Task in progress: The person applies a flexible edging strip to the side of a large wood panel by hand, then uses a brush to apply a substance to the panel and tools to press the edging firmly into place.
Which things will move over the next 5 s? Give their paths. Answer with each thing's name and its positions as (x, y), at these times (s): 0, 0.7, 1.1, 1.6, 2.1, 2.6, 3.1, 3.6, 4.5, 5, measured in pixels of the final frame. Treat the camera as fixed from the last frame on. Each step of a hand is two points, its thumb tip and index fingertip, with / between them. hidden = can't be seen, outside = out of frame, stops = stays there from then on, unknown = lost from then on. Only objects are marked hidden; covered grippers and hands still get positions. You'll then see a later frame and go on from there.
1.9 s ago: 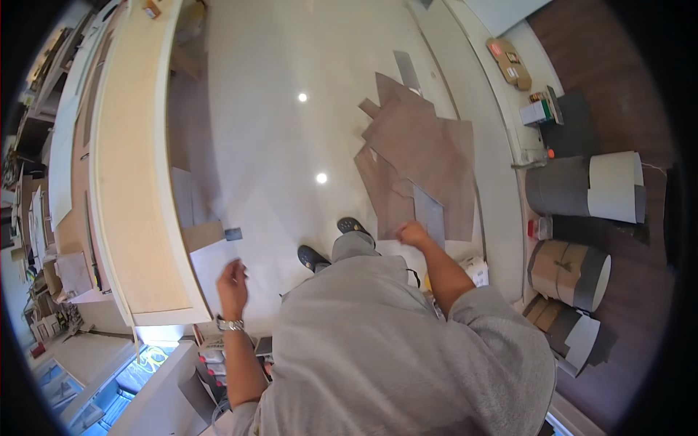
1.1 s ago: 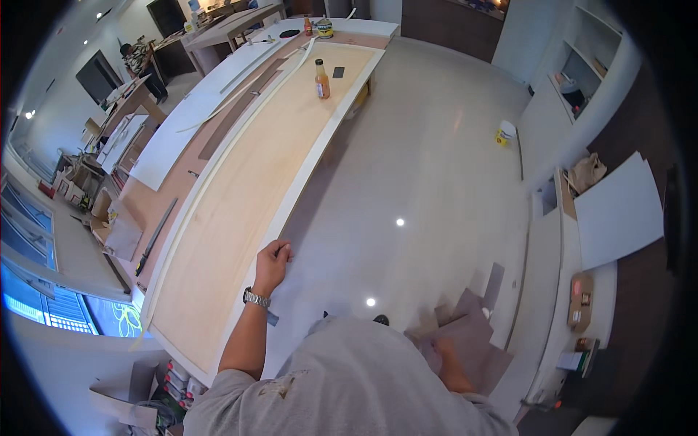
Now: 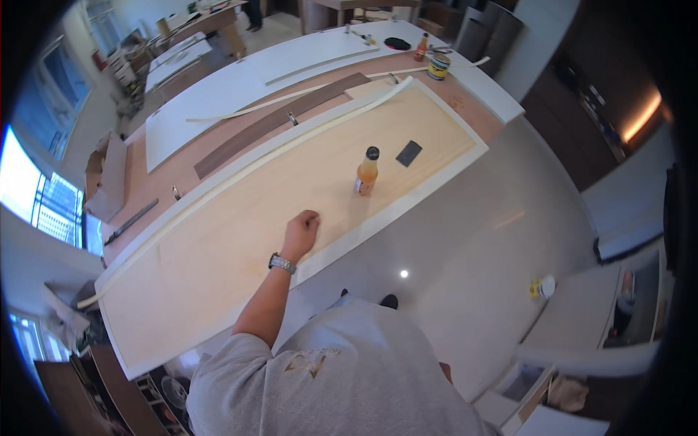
amber bottle with black cap: (366, 173) (366, 173) (366, 173) (366, 173) (366, 173) (364, 173) (484, 99) (475, 103) stops
long cream edging strip: (289, 144) (289, 144) (289, 144) (311, 134) (302, 139) stops
left hand: (319, 219)/(317, 217) (320, 221)/(323, 228) (294, 263)/(298, 262) (361, 307)/(361, 306) (392, 292)/(391, 291) (388, 303)/(385, 303) (371, 315)/(371, 316) (428, 264)/(424, 271) (424, 355)/(423, 353) (355, 335)/(359, 335)
right hand: (430, 371)/(431, 371) (441, 143)/(442, 148) (394, 102)/(393, 103) (381, 93)/(379, 90) (375, 132)/(375, 127) (362, 198)/(348, 179) (473, 107)/(475, 104) (465, 110)/(471, 107) (423, 253)/(426, 254) (328, 225)/(328, 225)

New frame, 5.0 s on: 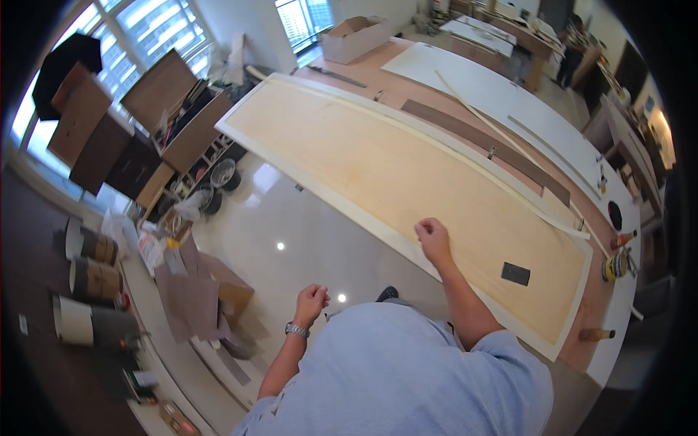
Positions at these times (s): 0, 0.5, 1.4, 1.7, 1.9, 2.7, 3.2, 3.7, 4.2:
large white-bordered wood panel: (393, 174) (393, 174) (418, 197) (417, 194) (419, 194) (426, 196) (442, 210) (449, 223) (441, 205)
dark rectangular scraper: (515, 274) (515, 274) (515, 274) (515, 274) (515, 274) (517, 299) (509, 294) (594, 314) (594, 314)
left hand: (325, 288)/(327, 292) (354, 179)/(352, 184) (407, 122)/(399, 120) (407, 121)/(396, 119) (408, 121)/(398, 120) (409, 121)/(399, 120) (404, 120)/(394, 118) (400, 117)/(388, 117) (406, 122)/(395, 119)
right hand: (418, 226)/(419, 227) (395, 228)/(397, 231) (384, 254)/(381, 255) (377, 245)/(378, 244) (379, 243)/(381, 242) (505, 277)/(506, 299) (514, 292)/(517, 294) (512, 292)/(507, 295) (377, 250)/(378, 249)

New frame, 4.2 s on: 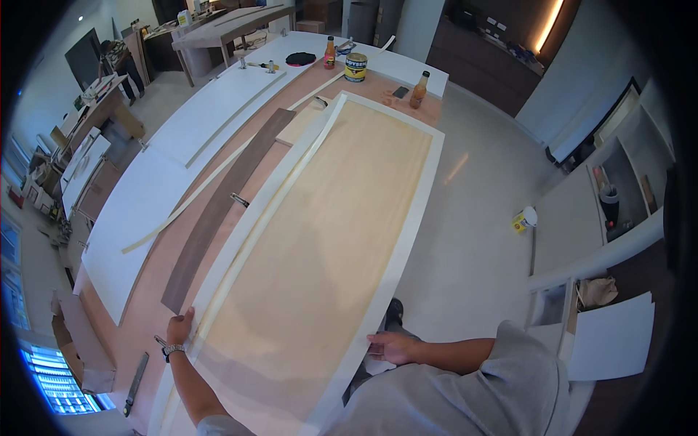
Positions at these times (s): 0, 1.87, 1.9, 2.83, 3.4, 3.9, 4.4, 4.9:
large white-bordered wood panel: (303, 272) (299, 309) (302, 308) outside (409, 422) (522, 333) (528, 372) outside
left hand: (192, 310)/(185, 322) (173, 339)/(171, 358) (173, 342)/(172, 362) unknown
right hand: (370, 338)/(364, 337) (376, 361)/(368, 355) (379, 362)/(370, 356) (492, 273)/(474, 267) (578, 161)/(555, 149) (588, 68)/(568, 45) unknown

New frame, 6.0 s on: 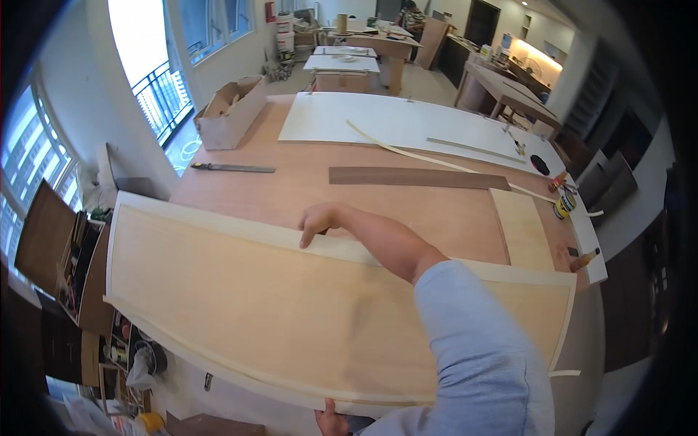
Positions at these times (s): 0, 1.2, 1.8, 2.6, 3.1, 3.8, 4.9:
large white-bordered wood panel: (322, 316) (341, 305) (346, 306) (366, 306) (366, 304) (337, 310) (315, 297)
left hand: (330, 398)/(336, 396) (322, 389)/(335, 377) (322, 384)/(337, 373) (324, 374)/(341, 367) (305, 370)/(318, 366) (227, 357)/(243, 353) (233, 353)/(241, 348)
right hand: (303, 246)/(303, 241) (299, 241)/(299, 237) (336, 225)/(340, 217) (452, 379)/(443, 387) (438, 372)/(426, 377) (467, 369)/(450, 361) (460, 372)/(453, 369)

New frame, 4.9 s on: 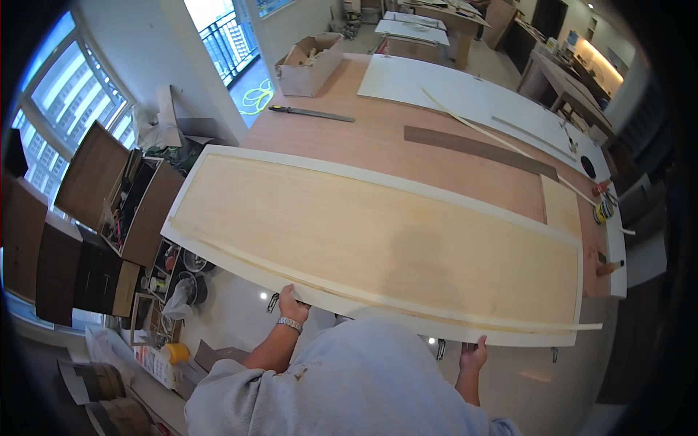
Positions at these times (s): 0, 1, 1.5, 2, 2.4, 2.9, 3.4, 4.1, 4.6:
large white-bordered wood panel: (376, 240) (415, 250) (429, 228) (411, 221) (372, 205) (387, 196) (376, 200) (409, 212) (425, 206)
left hand: (290, 283)/(297, 280) (288, 257)/(297, 254) (296, 246)/(307, 246) (295, 251)/(305, 249) (312, 257)/(316, 255) (331, 257)/(318, 255) (299, 266)/(288, 262) (292, 261)/(294, 258) (315, 296)/(318, 301)
right hand: (486, 337)/(481, 334) (479, 324)/(476, 324) (491, 294)/(487, 295) (483, 299)/(482, 293) (496, 294)/(490, 292) (504, 288)/(496, 286) (473, 297)/(465, 299) (449, 304)/(448, 303) (443, 329)/(446, 328)

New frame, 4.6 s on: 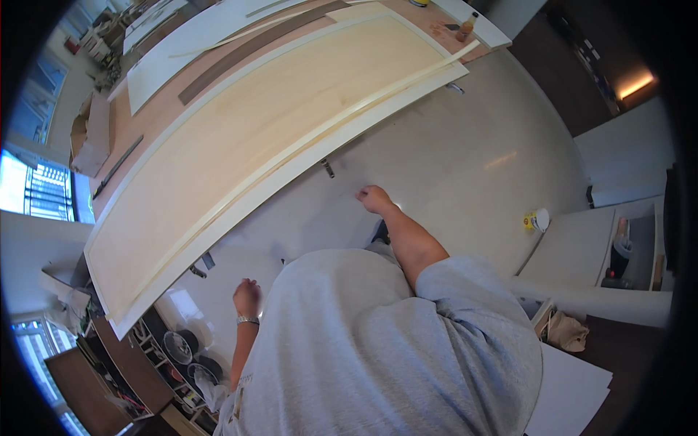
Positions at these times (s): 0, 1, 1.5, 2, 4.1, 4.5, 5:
long cream edging strip: (322, 130) (322, 130) (322, 130) (331, 142) (318, 17) (322, 22) (329, 46)
left hand: (243, 279)/(249, 279) (353, 181)/(349, 186) (404, 106)/(401, 116) (406, 146)/(409, 154) (205, 114)/(202, 98) (197, 96)/(198, 85) (181, 63)/(161, 55)
right hand: (357, 195)/(361, 192) (445, 121)/(449, 106) (469, 86)/(466, 94) (463, 47)/(457, 42) outside outside (516, 13)/(509, 9)

